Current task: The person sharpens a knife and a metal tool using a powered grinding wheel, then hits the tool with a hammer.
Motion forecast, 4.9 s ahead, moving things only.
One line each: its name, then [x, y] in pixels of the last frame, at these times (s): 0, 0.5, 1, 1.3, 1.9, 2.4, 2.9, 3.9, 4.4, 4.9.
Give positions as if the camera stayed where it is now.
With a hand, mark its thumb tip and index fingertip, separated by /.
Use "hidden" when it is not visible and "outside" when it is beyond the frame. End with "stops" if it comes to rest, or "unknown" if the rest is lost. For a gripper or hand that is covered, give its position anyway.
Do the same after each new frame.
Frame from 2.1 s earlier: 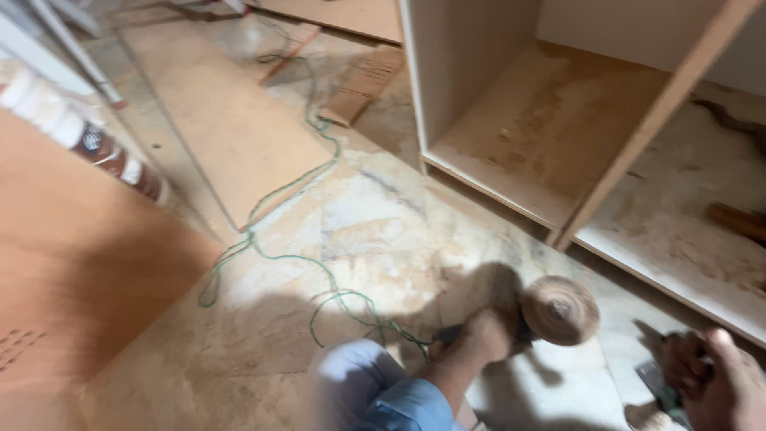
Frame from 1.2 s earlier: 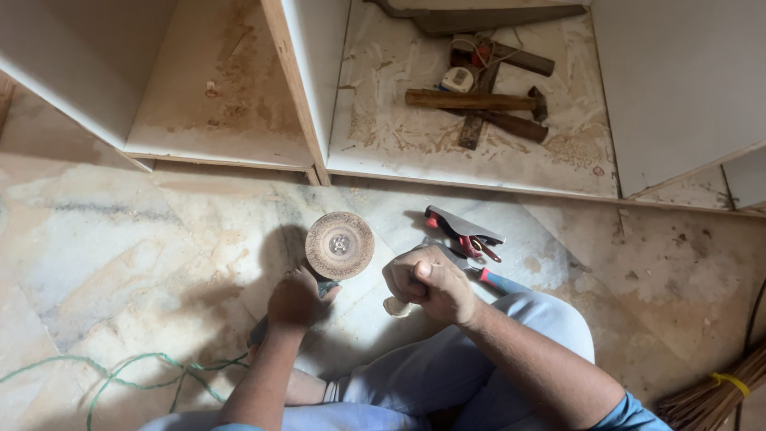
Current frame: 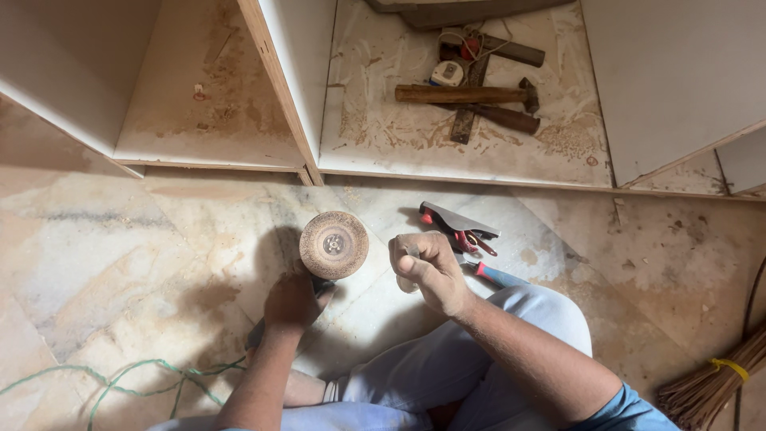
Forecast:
narrow chisel with green and white handle: [407, 266] [407, 270] [414, 265] [414, 265] [422, 258] [423, 262] [425, 260] [418, 261] [434, 271] [430, 257]
right hand: [403, 260]/[419, 278] [419, 253]/[424, 279] [418, 307]/[430, 298] [440, 316]/[433, 299] [441, 255]/[423, 272] [410, 219]/[407, 229] [427, 221]/[425, 253] [430, 220]/[421, 255] [409, 209]/[405, 230] [402, 221]/[398, 230]

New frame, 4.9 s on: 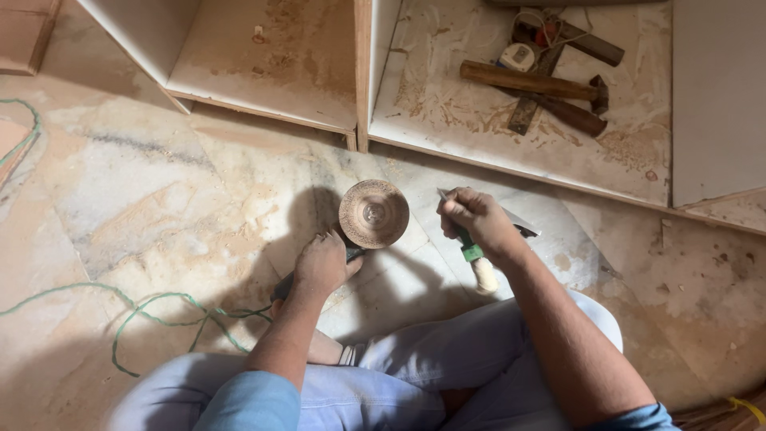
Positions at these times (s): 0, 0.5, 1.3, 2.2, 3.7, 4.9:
right hand: [446, 202]/[439, 211] [430, 221]/[431, 219] [427, 222]/[430, 223] [422, 226]/[426, 226] [424, 232]/[417, 236] [494, 190]/[476, 231]

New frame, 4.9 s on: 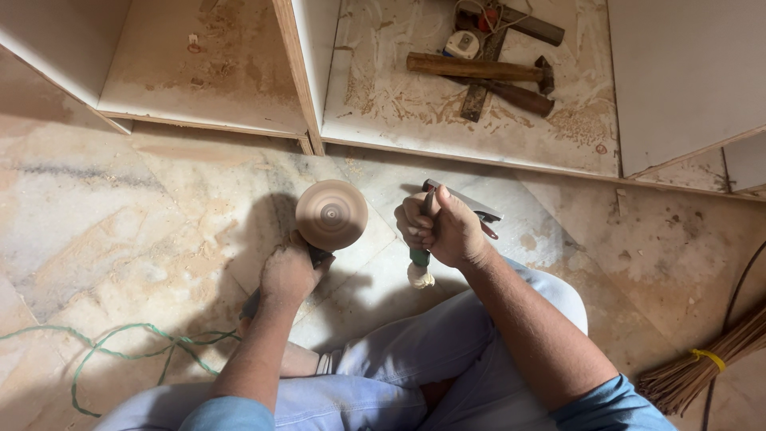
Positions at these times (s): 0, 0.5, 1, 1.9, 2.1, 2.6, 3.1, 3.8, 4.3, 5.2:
angle grinder with sanding disc: [311, 245] [312, 245] [312, 245] [308, 247] [307, 247] [308, 244] [308, 244] [309, 242] [286, 253] [326, 241]
narrow chisel with green and white handle: [423, 239] [424, 238] [424, 237] hidden hidden [453, 263] stops
hammer with wooden handle: [482, 69] [482, 69] [482, 69] [482, 69] [482, 69] [482, 69] [482, 69] [482, 69] [458, 68] [465, 193]
red and black hand plane: [472, 208] [472, 208] [472, 208] [472, 208] [472, 208] [462, 210] [469, 222] [485, 235] stops
left hand: [332, 258]/[295, 240] [332, 258]/[294, 241] [333, 263]/[292, 242] [329, 262]/[290, 248] [329, 261]/[291, 248] [330, 259]/[291, 247] [329, 259]/[292, 246] [326, 257]/[293, 243] [319, 254]/[292, 242] [329, 253]/[312, 241]
right hand: [448, 184]/[437, 226] [442, 182]/[437, 224] [431, 182]/[416, 211] [424, 249]/[434, 237] [425, 236]/[437, 230] [435, 238]/[467, 184] [465, 251]/[489, 203] [480, 133]/[488, 124] [417, 82]/[417, 55] [433, 166]/[437, 157]

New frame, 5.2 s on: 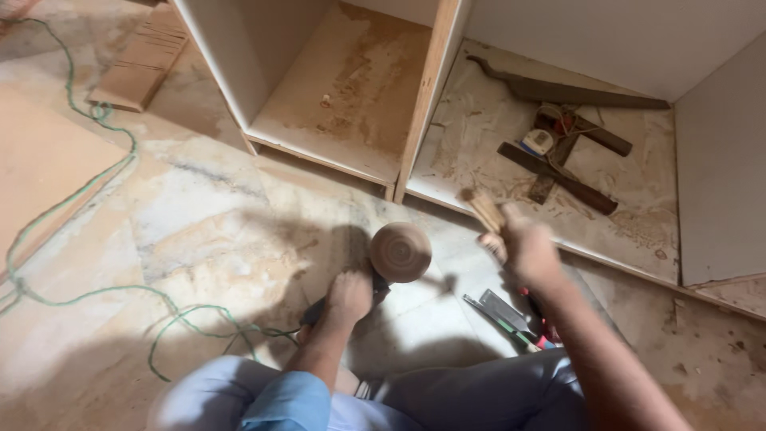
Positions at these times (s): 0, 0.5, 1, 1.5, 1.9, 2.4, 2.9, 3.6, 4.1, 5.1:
hammer with wooden handle: [521, 249] [507, 285] [501, 283] [501, 278] [501, 278] [508, 275] [505, 278] [497, 286] [488, 286] [503, 277]
left hand: [376, 287]/[364, 272] [379, 292]/[351, 271] [378, 290]/[348, 270] [380, 290]/[348, 269] [379, 292]/[348, 272] stops
right hand: [492, 224]/[496, 218] [459, 263]/[462, 276] [460, 259]/[457, 263] [458, 256]/[457, 244] [442, 264]/[447, 249] [442, 267]/[451, 253] [439, 272]/[450, 259] [445, 271]/[449, 277] [466, 250]/[453, 276] [439, 268]/[446, 253]

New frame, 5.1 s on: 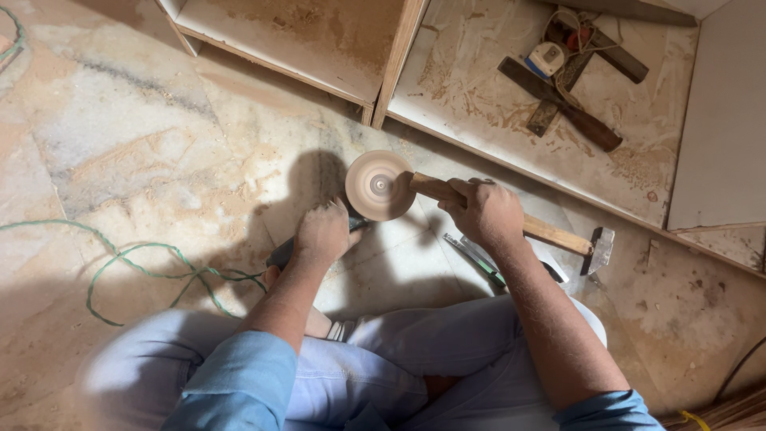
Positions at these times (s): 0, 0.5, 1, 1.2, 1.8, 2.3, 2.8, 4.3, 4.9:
hammer with wooden handle: [515, 219] [515, 223] [516, 228] [518, 230] [500, 218] [506, 220] [499, 214] [484, 208] [483, 209]
left hand: [364, 233]/[333, 208] [363, 231]/[335, 210] [366, 230]/[336, 209] [365, 225]/[338, 207] [366, 223]/[335, 203] [365, 223]/[333, 196] stops
right hand: [440, 205]/[449, 188] [438, 208]/[449, 194] [438, 214]/[450, 202] [438, 222]/[447, 207] [520, 199]/[475, 206] [544, 206]/[499, 213] [540, 188]/[487, 199] [506, 192]/[471, 178] [495, 180]/[457, 185]

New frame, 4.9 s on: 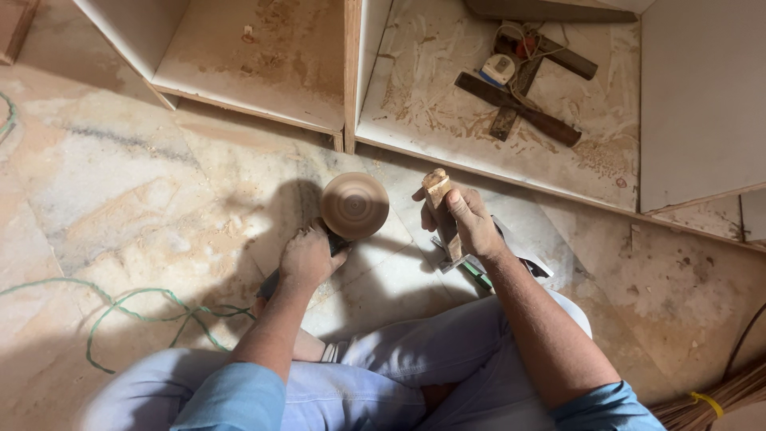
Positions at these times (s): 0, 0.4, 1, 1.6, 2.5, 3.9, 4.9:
hammer with wooden handle: [446, 221] [442, 219] [467, 221] [472, 231] [476, 236] [484, 242] [457, 237]
left hand: [349, 251]/[316, 226] [347, 251]/[317, 228] [345, 253]/[315, 234] [346, 253]/[313, 230] [345, 254]/[315, 232] [331, 246]/[318, 238] [350, 258]/[317, 242]
right hand: [452, 193]/[421, 202] [444, 200]/[422, 206] [414, 209]/[435, 188] [400, 213]/[424, 211] [392, 221]/[422, 219] [394, 228]/[411, 222] [432, 190]/[426, 216]

